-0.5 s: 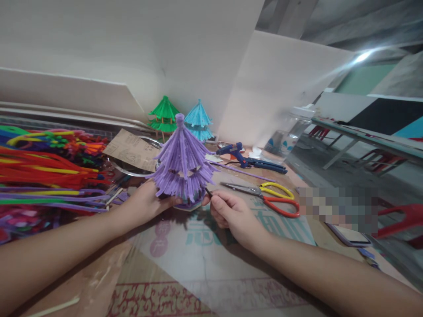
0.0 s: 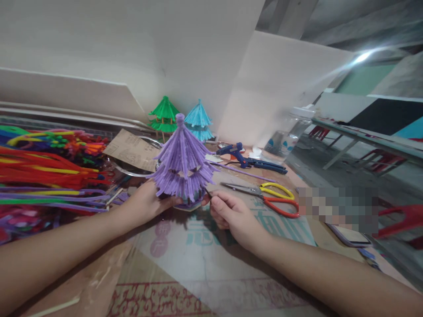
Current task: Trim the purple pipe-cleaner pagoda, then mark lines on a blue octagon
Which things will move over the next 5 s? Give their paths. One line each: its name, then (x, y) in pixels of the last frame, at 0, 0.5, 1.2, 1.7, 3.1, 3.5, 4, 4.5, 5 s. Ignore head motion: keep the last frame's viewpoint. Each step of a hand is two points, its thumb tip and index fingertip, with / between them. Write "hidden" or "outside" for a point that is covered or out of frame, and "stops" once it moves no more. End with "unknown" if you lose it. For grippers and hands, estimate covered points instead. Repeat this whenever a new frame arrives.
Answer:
small black thread snips: (208, 193) (209, 193) (209, 192) (209, 192) (201, 201) (203, 200) (206, 195) (208, 194) (209, 193)
right hand: (209, 196)/(207, 209) (209, 196)/(206, 208) (210, 194)/(209, 207) (209, 194)/(207, 207) (198, 206)/(198, 213) (202, 200)/(199, 211) (204, 198)/(202, 210) (206, 196)/(203, 208) (208, 195)/(204, 206)

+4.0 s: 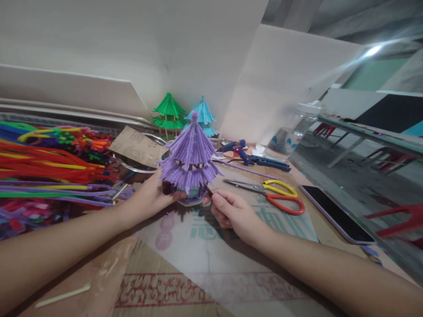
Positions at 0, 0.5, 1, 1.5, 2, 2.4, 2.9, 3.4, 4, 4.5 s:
purple pipe-cleaner pagoda: (191, 163) (192, 162) (193, 162) (193, 161) (192, 162) (191, 162) (191, 161) (190, 161) (181, 163) (180, 160)
right hand: (208, 193)/(205, 205) (210, 191)/(206, 203) (212, 190)/(207, 202) (212, 190)/(208, 201) (209, 192)/(205, 204) (209, 191)/(207, 203) (211, 188)/(208, 201) (200, 199)/(201, 206) (210, 188)/(203, 205) (216, 186)/(207, 203)

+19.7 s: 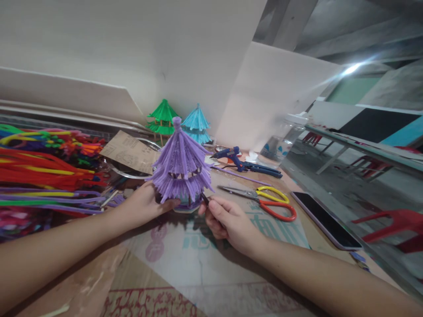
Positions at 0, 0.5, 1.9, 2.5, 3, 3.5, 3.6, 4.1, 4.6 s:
purple pipe-cleaner pagoda: (180, 168) (181, 168) (181, 169) (180, 167) (176, 167) (188, 183) (185, 178) (177, 168) (184, 168)
small black thread snips: (205, 199) (204, 199) (204, 199) (200, 206) (203, 201) (221, 205) (218, 210) (219, 193) (216, 195)
left hand: (183, 197)/(179, 190) (183, 197)/(180, 190) (180, 197)/(179, 190) (183, 195)/(179, 187) (179, 197)/(179, 189) (169, 206)/(172, 205) (174, 203)/(175, 203) (180, 198)/(176, 191) (172, 191)/(175, 192)
right hand: (206, 199)/(202, 214) (204, 200)/(202, 213) (205, 200)/(201, 213) (199, 203)/(197, 217) (202, 209)/(201, 217) (204, 210)/(214, 221) (197, 213)/(206, 223) (213, 197)/(206, 207) (207, 197)/(200, 203)

